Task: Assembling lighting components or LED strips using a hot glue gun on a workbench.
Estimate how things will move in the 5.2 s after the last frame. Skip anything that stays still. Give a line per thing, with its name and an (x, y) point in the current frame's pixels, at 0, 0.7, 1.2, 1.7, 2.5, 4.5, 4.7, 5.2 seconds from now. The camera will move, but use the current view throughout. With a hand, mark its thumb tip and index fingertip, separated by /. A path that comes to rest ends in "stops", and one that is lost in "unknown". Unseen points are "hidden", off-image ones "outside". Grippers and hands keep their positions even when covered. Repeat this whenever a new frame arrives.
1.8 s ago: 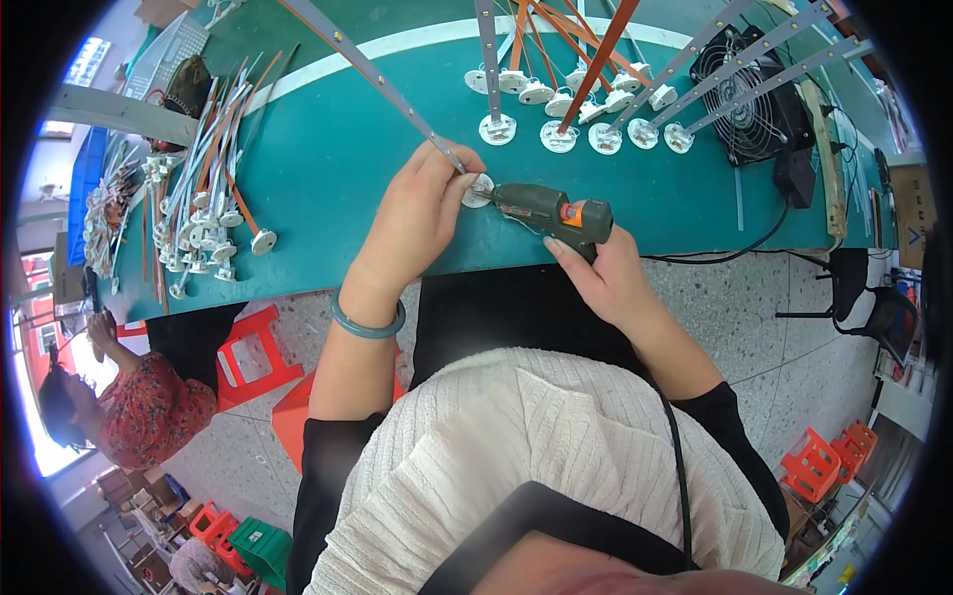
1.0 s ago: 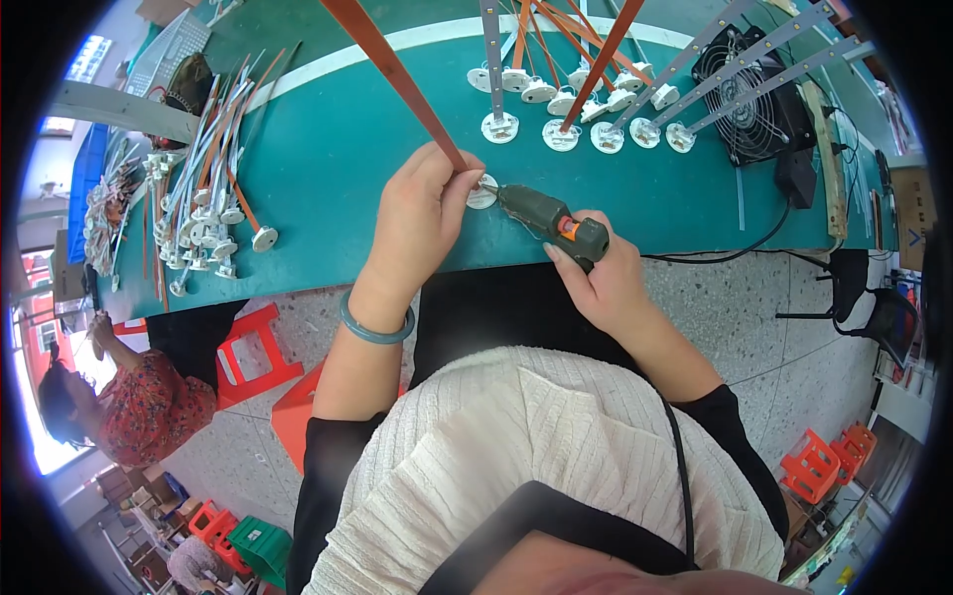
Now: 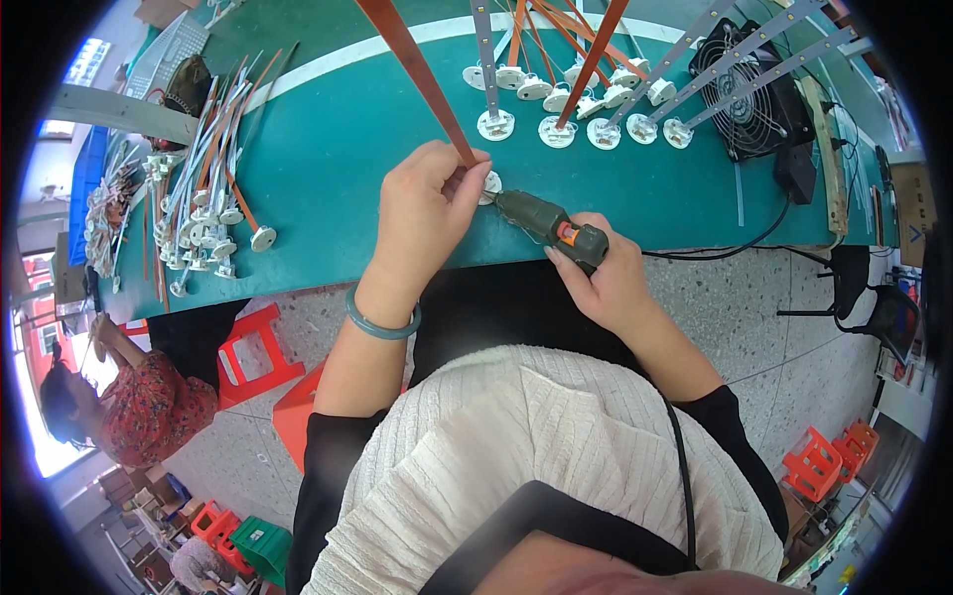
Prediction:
dark green hot glue gun: (554, 229) (566, 226) (558, 224) (551, 235) (636, 183) (641, 205) stops
LED strip with round white base: (421, 77) (366, 84) (406, 82) (406, 65) (407, 41) (303, 131) (320, 153) (399, 115)
right hand: (556, 252)/(565, 233) (562, 252)/(573, 232) (558, 249)/(568, 228) (557, 256)/(568, 236) (641, 205)/(622, 193) (655, 216)/(670, 203) (521, 235)/(527, 215) (438, 242)/(446, 228)

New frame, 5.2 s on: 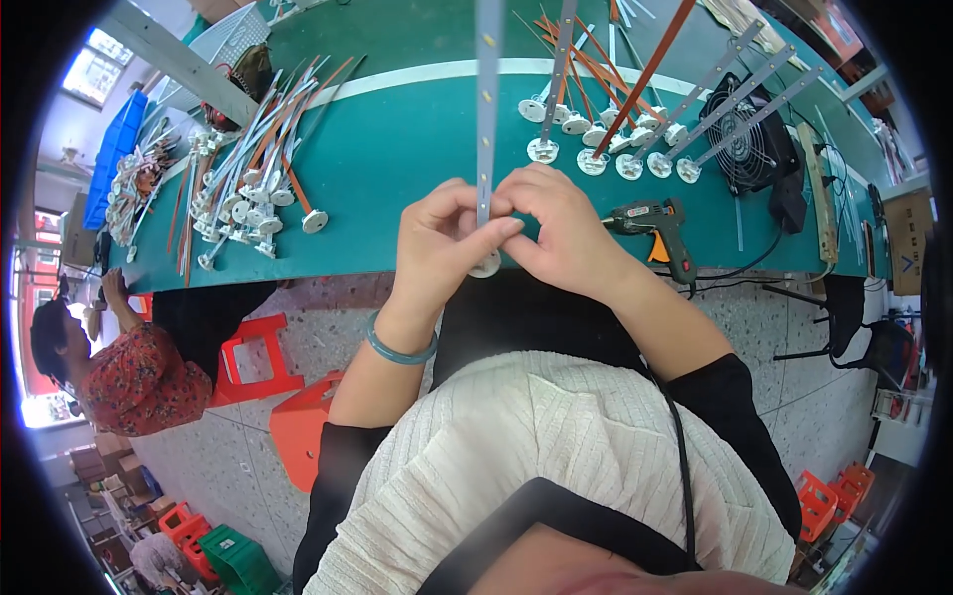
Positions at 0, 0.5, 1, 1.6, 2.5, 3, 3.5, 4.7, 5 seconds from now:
dark green hot glue gun: (658, 226) (658, 226) (658, 226) (658, 226) (658, 226) (648, 221) (648, 224) (678, 218) (626, 219)
LED strip with round white base: (487, 119) (440, 131) (512, 110) (502, 102) (493, 40) (519, 51) (523, 59) stops
LED strip with round white base: hidden hidden hidden hidden hidden hidden hidden (452, 93) (521, 101)
left hand: (508, 220)/(500, 199) (487, 224)/(477, 214) (443, 366)/(437, 357) (276, 299)/(305, 325) (501, 113)/(497, 103) (511, 115)/(501, 83) (301, 118)/(293, 127) (525, 177)/(527, 171) (535, 182)/(533, 175)
right hand: (498, 231)/(507, 219) (498, 235)/(507, 223) (499, 202)/(509, 195) (497, 189)/(507, 185) (541, 210)/(539, 181) (633, 251)/(633, 233) (649, 246)/(647, 233) (674, 263)/(668, 234) (628, 252)/(625, 218)

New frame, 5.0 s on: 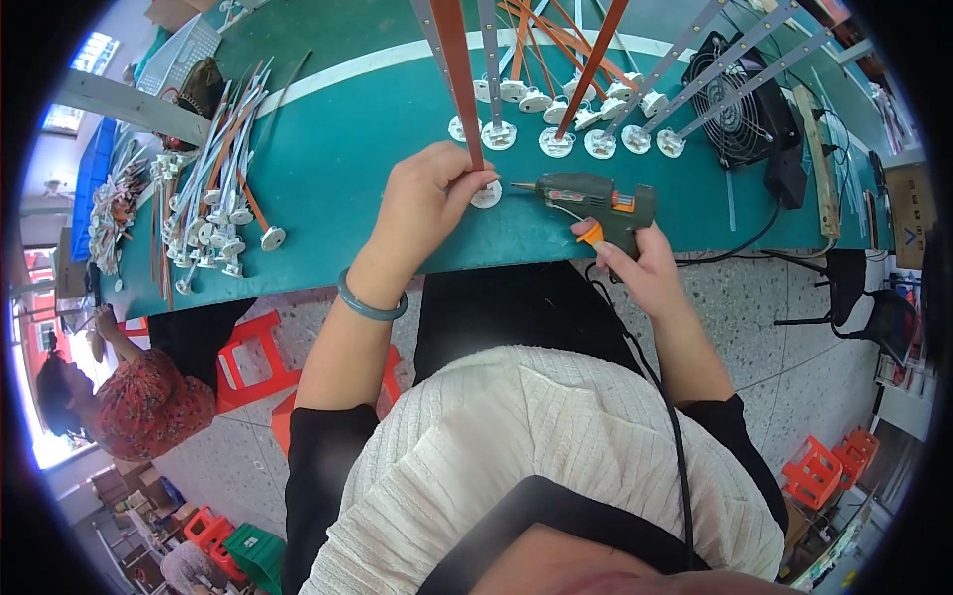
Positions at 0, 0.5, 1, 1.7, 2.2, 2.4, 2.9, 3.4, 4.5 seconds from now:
dark green hot glue gun: (599, 202) (561, 209) (567, 209) (562, 208) (588, 197) (594, 201) (648, 201) (648, 210) (648, 210)
LED strip with round white base: (462, 86) (466, 90) (465, 88) (463, 89) (411, 92) (422, 87) (329, 113) (410, 119) (411, 169)
left hand: (487, 176)/(484, 168) (491, 176)/(482, 171) (487, 172)/(483, 167) (491, 174)/(478, 171) (484, 183)/(488, 173) (490, 178)/(500, 168) (474, 191)/(466, 140) (448, 176)/(451, 170) (449, 193)/(448, 187)
right hand: (600, 243)/(596, 204) (565, 241)/(567, 214) (568, 244)/(570, 216) (566, 243)/(566, 213) (587, 232)/(583, 200) (593, 235)/(591, 200) (641, 213)/(639, 192) (708, 194)/(734, 185) (829, 221)/(831, 230)

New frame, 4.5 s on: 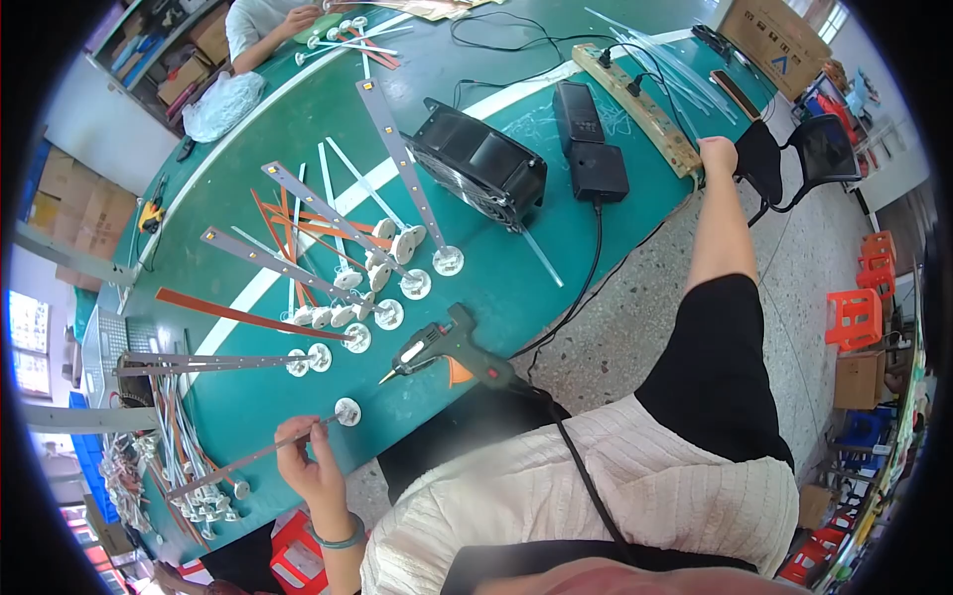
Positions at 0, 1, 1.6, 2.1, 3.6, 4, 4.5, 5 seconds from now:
dark green hot glue gun: (451, 348) (451, 348) (453, 349) (452, 363) (424, 377) (411, 387) stops
LED strip with round white base: (256, 455) (251, 432) (251, 432) (251, 432) (239, 400) (257, 381) (244, 395) (245, 395)
translucent glue stick: (688, 126) (615, 313) (597, 297) (550, 328) (543, 348) (525, 350) (522, 358) (519, 355)
left hand: (311, 424)/(308, 420) (388, 439)/(381, 432) (474, 387)/(452, 362) (465, 393)/(447, 375) (326, 407)/(307, 400) (328, 402)/(323, 399) stops
right hand: (697, 137)/(706, 142) (500, 295)/(488, 282) (489, 305)/(479, 296) (515, 344)/(510, 336) (436, 394)/(420, 370) (424, 405)/(412, 380) (419, 407)/(408, 381) (416, 405)/(406, 382)

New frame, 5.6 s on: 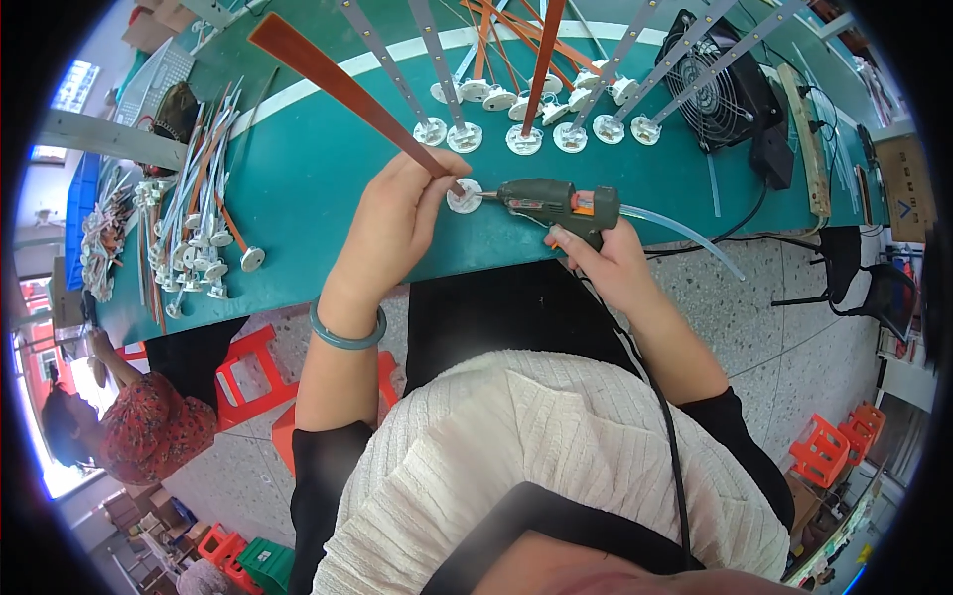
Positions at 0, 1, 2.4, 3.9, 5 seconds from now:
dark green hot glue gun: (563, 205) (542, 209) (595, 185) (610, 193) (556, 213)
LED strip with round white base: (362, 104) (397, 88) (275, 119) (338, 44) (338, 44)
translucent glue stick: (686, 232) (673, 236) (686, 208) (687, 214) (668, 235)
left hand: (447, 180)/(458, 170) (452, 173)/(466, 162) (378, 154)/(375, 148) (179, 225)/(175, 225) (440, 192)/(433, 188)
right hand: (556, 232)/(555, 206) (540, 236)/(542, 211) (594, 202)/(571, 188) (610, 215)/(588, 188) (550, 237)/(548, 203)

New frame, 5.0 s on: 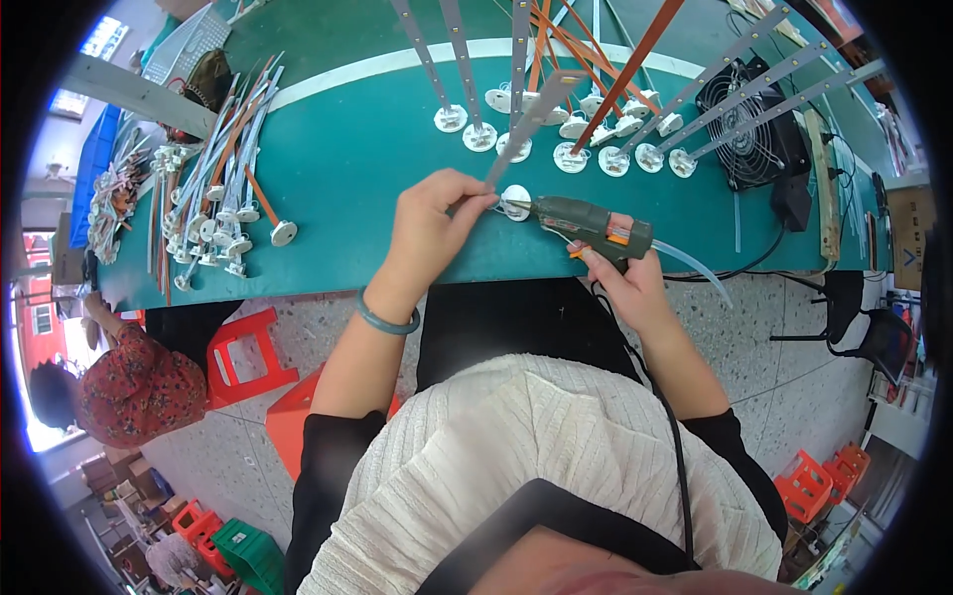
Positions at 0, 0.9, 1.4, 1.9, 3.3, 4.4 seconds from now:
dark green hot glue gun: (596, 231) (663, 215) (664, 218) (657, 217) (549, 231) (540, 233)
translucent glue stick: (697, 265) hidden hidden (718, 246) (664, 253) (661, 265)
LED strip with round white base: (524, 131) (89, 242) hidden hidden hidden hidden
LED strip with round white base: hidden hidden hidden hidden (396, 129) (406, 112)
left hand: (489, 194)/(482, 189) (134, 260)/(134, 267) (133, 214)/(121, 217) (234, 185)/(230, 187) (448, 194)/(446, 192) (450, 194)/(445, 193)
right hand: (588, 252)/(589, 220) (664, 235)/(653, 212) (663, 241)/(655, 222) (655, 238)/(647, 222) (545, 254)/(546, 225) (536, 258)/(545, 224)

